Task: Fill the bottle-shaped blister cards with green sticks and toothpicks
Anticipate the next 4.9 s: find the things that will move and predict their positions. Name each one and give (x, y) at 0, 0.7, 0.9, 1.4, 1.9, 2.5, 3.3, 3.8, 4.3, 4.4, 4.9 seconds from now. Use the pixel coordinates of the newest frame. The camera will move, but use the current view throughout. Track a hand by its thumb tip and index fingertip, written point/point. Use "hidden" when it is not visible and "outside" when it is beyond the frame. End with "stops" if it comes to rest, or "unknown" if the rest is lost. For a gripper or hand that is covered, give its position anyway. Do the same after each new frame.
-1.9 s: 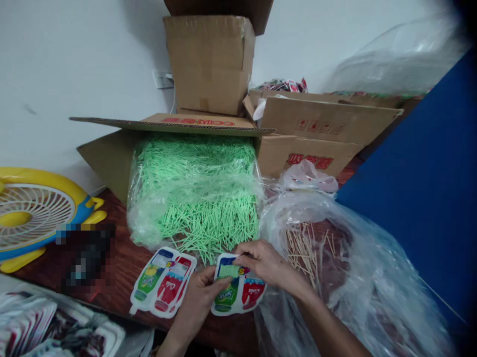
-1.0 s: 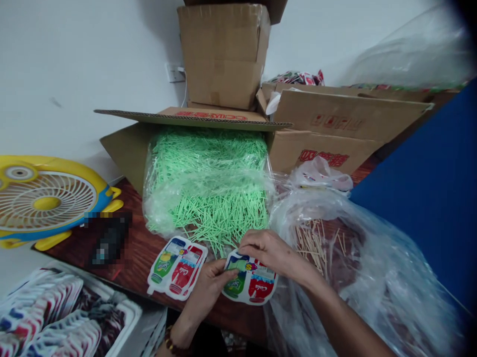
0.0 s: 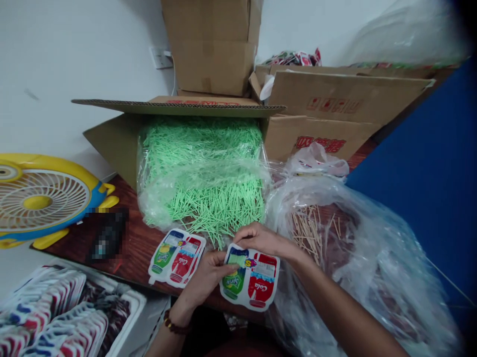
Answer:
bottle-shaped blister card: (250, 278) (245, 271) (242, 275) (245, 272) (241, 270) (244, 286) (254, 289) (255, 282) (253, 280) (252, 280) (268, 284)
large clear plastic bag of toothpicks: (349, 263) (349, 263) (349, 263) (349, 263) (349, 263) (349, 263) (349, 263) (355, 271) (358, 266) (359, 266) (362, 268)
left hand: (239, 267)/(242, 265) (237, 260)/(239, 255) (236, 258)/(238, 257) (236, 259)/(240, 258) (237, 258)/(238, 251) (251, 268)/(245, 258) (259, 276)/(252, 285) (260, 267)/(255, 271) (257, 265)/(253, 269) (256, 265)/(252, 269) (272, 271)/(267, 265)
right hand: (236, 246)/(232, 251) (241, 240)/(248, 251) (239, 246)/(254, 254) (238, 240)/(240, 249) (241, 246)/(238, 249) (250, 256)/(252, 260) (292, 244)/(292, 255) (294, 252)/(290, 250) unknown

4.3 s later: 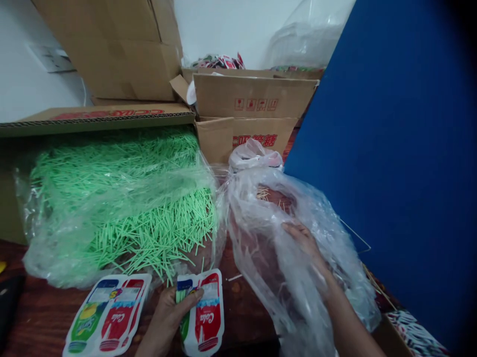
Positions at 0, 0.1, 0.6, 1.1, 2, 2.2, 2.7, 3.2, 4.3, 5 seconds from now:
bottle-shaped blister card: (200, 312) (199, 312) (214, 312) (225, 307) (213, 312) (214, 315) (217, 315) (218, 317) (218, 322) (216, 322)
large clear plastic bag of toothpicks: (292, 256) (292, 256) (295, 258) (283, 261) (282, 252) (278, 257) (285, 260) stops
left hand: (203, 292)/(202, 296) (203, 292)/(201, 297) (217, 294)/(215, 286) (228, 294)/(227, 292) (216, 296)/(213, 306) (217, 298)/(213, 308) (222, 300)/(218, 309) stops

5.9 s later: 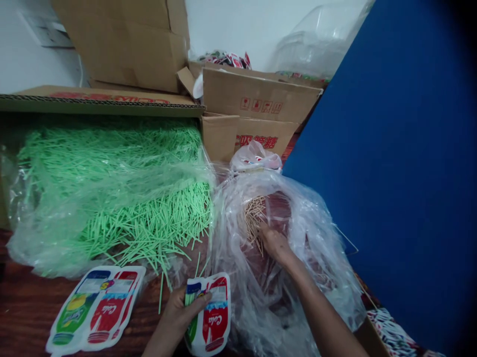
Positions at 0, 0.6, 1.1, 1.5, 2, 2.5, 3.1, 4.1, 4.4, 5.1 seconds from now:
bottle-shaped blister card: (207, 313) (210, 313) (214, 313) (217, 313) (217, 307) (208, 311) (203, 310) (195, 283) (197, 276) (202, 273)
bunch of wooden toothpicks: hidden (277, 230) (274, 241) (270, 245) (261, 243) (230, 250) (230, 254) (208, 268) (210, 263) (214, 258)
left hand: (212, 295)/(209, 301) (216, 294)/(212, 302) (219, 295)/(216, 302) (221, 295)/(217, 304) (220, 291)/(219, 295) (212, 292)/(213, 289) (208, 293)/(207, 295) (201, 272)/(201, 272) (200, 268)/(196, 261) (207, 263)/(207, 263)
right hand: (260, 232)/(257, 230) (272, 231)/(268, 233) (270, 241)/(268, 238) (269, 243)/(263, 243) (262, 239)/(259, 236) (228, 245)/(226, 242) (227, 251)/(226, 245) (206, 277)/(203, 258) (205, 278)/(202, 263) (208, 272)/(207, 257)

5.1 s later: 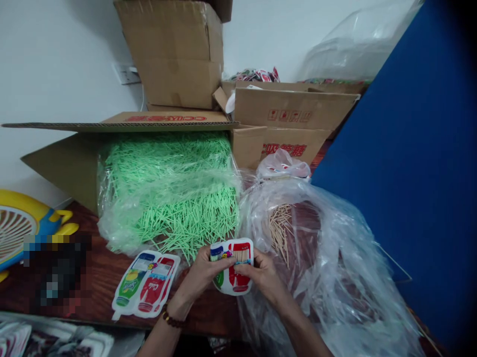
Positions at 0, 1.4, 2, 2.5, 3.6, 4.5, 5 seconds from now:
bottle-shaped blister card: (232, 266) (247, 262) (282, 251) (376, 248) (354, 253) stops
bunch of wooden toothpicks: (241, 255) (271, 256) (323, 244) (393, 249) hidden hidden hidden
left hand: (236, 259)/(235, 259) (251, 253)/(246, 249) (284, 246)/(275, 241) (339, 262)/(344, 242) (231, 262)/(234, 253) (129, 276)/(127, 270) (131, 272)/(128, 268)
right hand: (236, 266)/(235, 254) (257, 261)/(255, 250) (301, 255)/(294, 247) (382, 253)/(380, 246) (303, 258)/(296, 247) (207, 219)/(214, 219) (209, 219)/(212, 219)

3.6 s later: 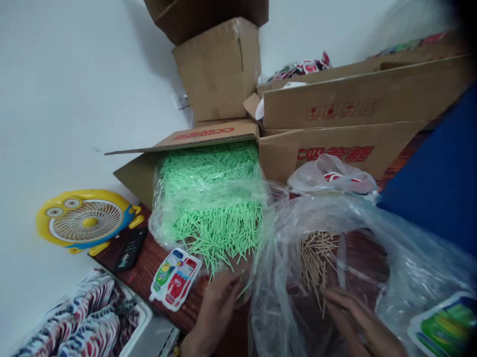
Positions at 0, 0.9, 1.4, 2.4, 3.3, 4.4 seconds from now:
bottle-shaped blister card: (175, 279) (175, 279) (172, 277) (159, 277) (164, 283) (177, 321)
left hand: (238, 285)/(244, 276) (164, 266)/(164, 259) (165, 262)/(164, 259) (160, 265)/(161, 262) (159, 274)/(164, 267) (173, 302)/(178, 302)
right hand: (335, 316)/(326, 295) (228, 229)/(236, 229) (231, 229)/(235, 228) (233, 238)/(232, 239) (220, 263)/(223, 259) (223, 265)/(221, 266)

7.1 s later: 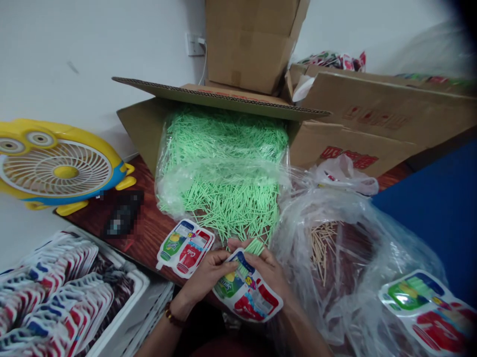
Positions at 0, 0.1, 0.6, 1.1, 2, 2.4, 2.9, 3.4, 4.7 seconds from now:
bottle-shaped blister card: (247, 287) (248, 294) (245, 272) (232, 253) (235, 257) (232, 255) (235, 259) (234, 261) (216, 305)
bunch of green sticks: (254, 249) (253, 246) (239, 254) (226, 244) (228, 242) (225, 239) (225, 245) (223, 248) (206, 286)
left hand: (239, 264)/(240, 268) (239, 262)/(240, 265) (236, 252)/(236, 260) (224, 238)/(227, 247) (231, 248)/(235, 245) (229, 248)/(233, 241) (230, 257)/(231, 251) (230, 261)/(231, 255) (222, 287)/(218, 295)
right hand: (248, 252)/(245, 245) (252, 246)/(248, 240) (247, 233)/(241, 234) (246, 241)/(232, 230) (239, 237)/(235, 243) (243, 238)/(241, 229) (243, 243)/(247, 246) (242, 245)/(250, 251) (254, 231)/(254, 234)

